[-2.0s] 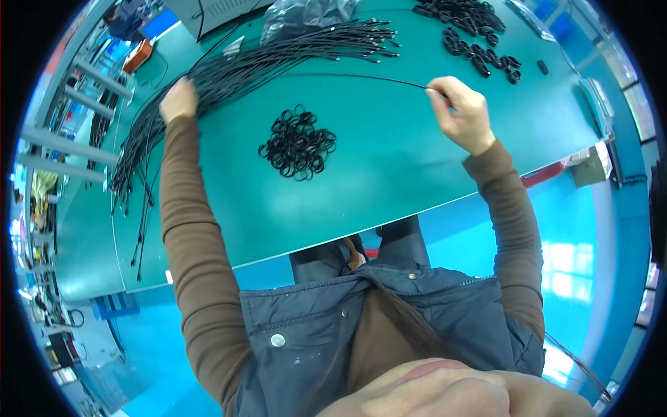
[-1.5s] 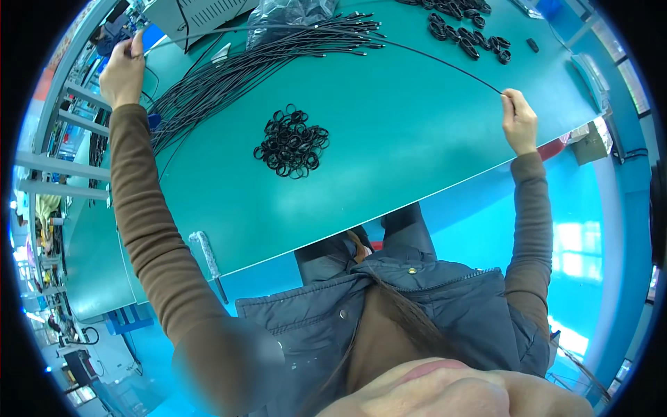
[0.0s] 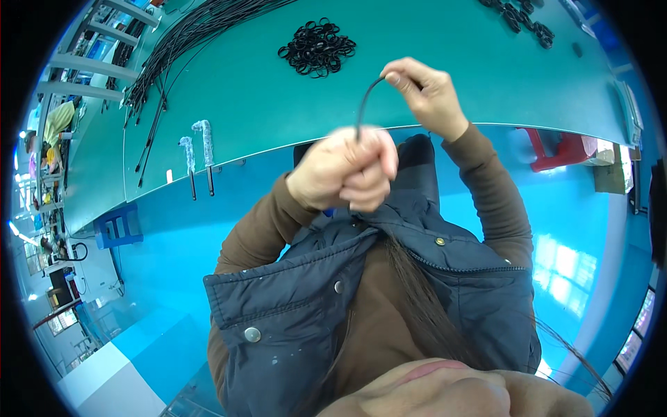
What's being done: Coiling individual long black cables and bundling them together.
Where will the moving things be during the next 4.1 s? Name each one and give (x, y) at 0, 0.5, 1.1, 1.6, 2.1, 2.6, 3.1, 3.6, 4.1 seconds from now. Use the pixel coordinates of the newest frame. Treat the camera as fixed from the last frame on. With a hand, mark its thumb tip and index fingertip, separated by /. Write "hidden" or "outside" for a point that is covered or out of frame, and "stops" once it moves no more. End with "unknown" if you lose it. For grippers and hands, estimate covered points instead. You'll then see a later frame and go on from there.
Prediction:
long black cable: (366, 96) (366, 128) (362, 131) (309, 100) (296, 98) (340, 140) (314, 107) (343, 113) (339, 109)
left hand: (367, 132)/(391, 166) (372, 123)/(407, 131) (369, 130)/(393, 126) (311, 91)/(334, 68) (285, 77)/(316, 52) (347, 137)/(382, 133) (301, 82)/(326, 71) (352, 118)/(367, 102) (347, 114)/(369, 97)
right hand: (389, 82)/(383, 78) (382, 109)/(381, 105) (374, 109)/(371, 103) (376, 151)/(371, 147) (371, 151)/(370, 152) (362, 114)/(358, 118) (387, 146)/(380, 139) (362, 95)/(352, 84) (386, 56)/(333, 78)

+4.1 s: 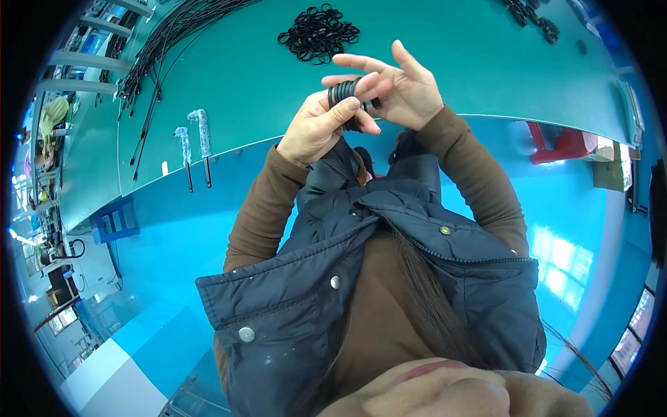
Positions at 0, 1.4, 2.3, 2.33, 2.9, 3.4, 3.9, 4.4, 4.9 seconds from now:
long black cable: (346, 96) (354, 82) (370, 68) (370, 70) (358, 81) (359, 84) (359, 85) (355, 84) (365, 87)
left hand: (355, 101)/(378, 84) (360, 102)/(370, 96) (356, 90)/(357, 78) (354, 88)/(353, 76) (362, 87)/(377, 91) (365, 100)/(374, 108) (366, 101)/(376, 111) (362, 99)/(372, 106) (371, 108)/(378, 117)
right hand: (396, 43)/(340, 63) (336, 86)/(338, 83) (349, 73)/(348, 62) (352, 70)/(350, 60) (354, 68)/(343, 67) (363, 81)/(344, 71) (374, 78)/(363, 68) (372, 77)/(363, 68) (347, 93)/(340, 83)

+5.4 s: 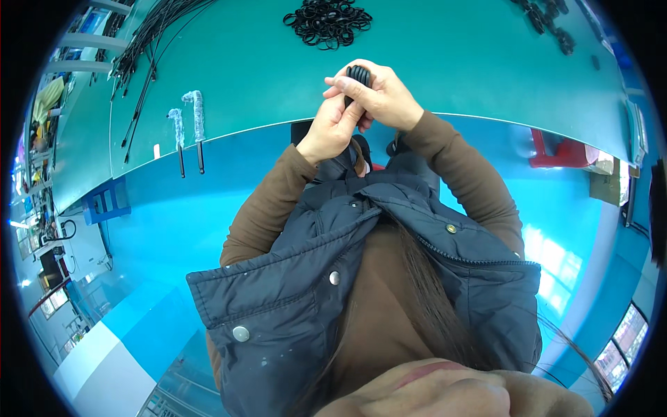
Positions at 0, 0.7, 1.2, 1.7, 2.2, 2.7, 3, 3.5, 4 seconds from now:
long black cable: (357, 79) (313, 21) (350, 4) (372, 35) (357, 31) (383, 55) (384, 63) (383, 61) (394, 60)
black rubber band: hidden (363, 35) (369, 63) (404, 36) (360, 27) (376, 51) (383, 64) (383, 60) (396, 58)
left hand: (363, 100)/(369, 111) (332, 32)/(340, 41) (355, 16)/(358, 28) (370, 51)/(370, 65) (361, 54)/(362, 75) (379, 69)/(386, 80) (369, 68)/(373, 65) (387, 88)/(380, 70) (380, 82)/(371, 51)
right hand: (342, 79)/(335, 80) (380, 35)/(378, 36) (386, 53)/(371, 49) (417, 49)/(389, 13) (401, 64)/(381, 43) (399, 53)/(377, 41) (400, 55)/(381, 45) (401, 52)/(381, 43) (414, 58)/(405, 53)

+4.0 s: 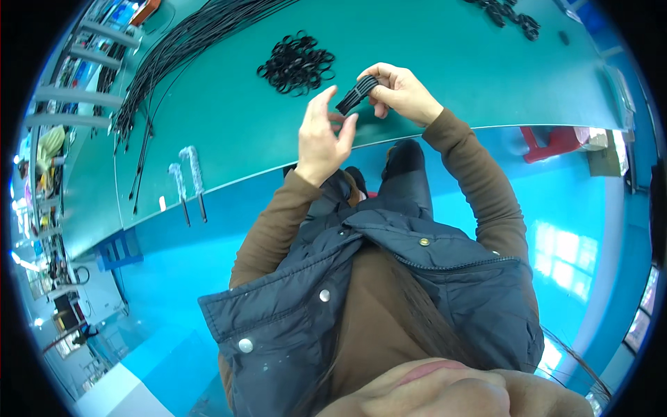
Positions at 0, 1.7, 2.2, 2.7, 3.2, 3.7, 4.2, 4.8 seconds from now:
long black cable: hidden outside outside outside (342, 1) (347, 73) (348, 31) (373, 116)
left hand: (348, 118)/(333, 91) (301, 122)/(294, 110) (204, 22)/(203, 22) (202, 20)/(193, 19) (175, 11)/(182, 19) (207, 5)/(200, 11) unknown
right hand: (374, 89)/(365, 85) outside outside (533, 58)/(535, 59) (488, 41)/(490, 42) (535, 79)/(537, 75) outside (416, 125)/(415, 120)

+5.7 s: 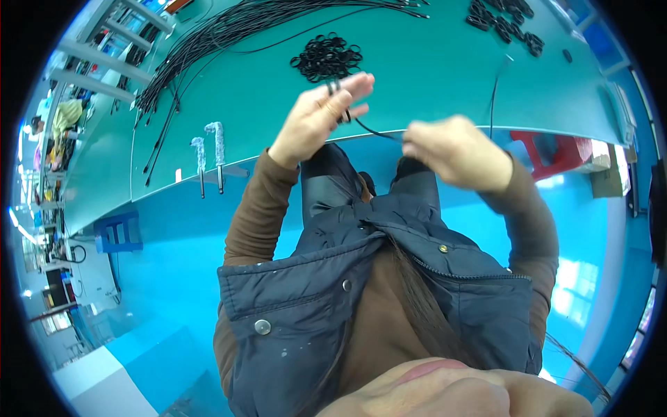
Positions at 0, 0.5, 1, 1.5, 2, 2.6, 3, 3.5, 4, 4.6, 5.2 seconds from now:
long black cable: (367, 128) (347, 114) (337, 107) (332, 117) (349, 111) (336, 108) (360, 115) (369, 114) (373, 114) (377, 116) (377, 126)
left hand: (345, 89)/(366, 73) (325, 87)/(369, 79) (334, 88)/(342, 69) (320, 98)/(353, 81) (352, 106)/(359, 87) (333, 90)/(353, 78) (363, 116)/(373, 100) (374, 120)/(390, 109) (377, 129)/(388, 127) (373, 143)/(378, 130) (379, 145)/(385, 131)
right hand: (417, 151)/(414, 145) (389, 136)/(384, 134) (402, 162)/(400, 153) (389, 129)/(384, 130) (398, 129)/(398, 121) (392, 152)/(390, 148) (392, 109)/(387, 98) (385, 90)/(355, 83) (358, 123)/(350, 119) (360, 125)/(357, 112) (361, 141)/(346, 109)

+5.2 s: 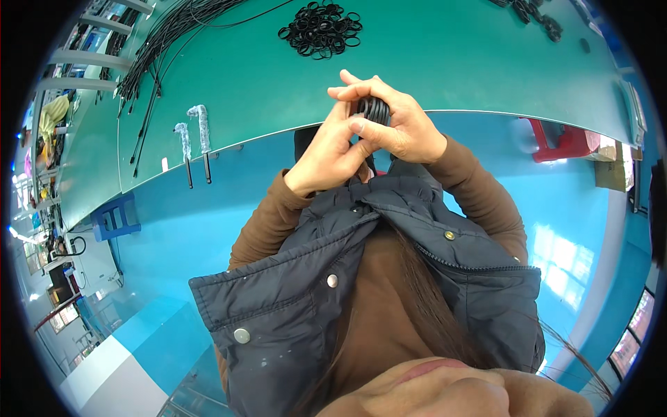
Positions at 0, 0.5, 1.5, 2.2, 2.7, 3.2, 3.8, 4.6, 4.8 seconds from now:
long black cable: (374, 113) (377, 121) (361, 117) (366, 119) (367, 126) (366, 126) (369, 125) stops
left hand: (377, 135)/(384, 116) (380, 144)/(384, 138) (372, 138)/(376, 127) (368, 139)/(375, 135) (374, 145)/(381, 139) stops
right hand: (356, 131)/(338, 93) (385, 118)/(366, 87) (371, 118)/(357, 89) (360, 135)/(338, 99) (370, 116)/(354, 95) (373, 118)/(356, 98) (384, 117)/(360, 103) (355, 131)/(338, 105) (356, 136)/(339, 113)

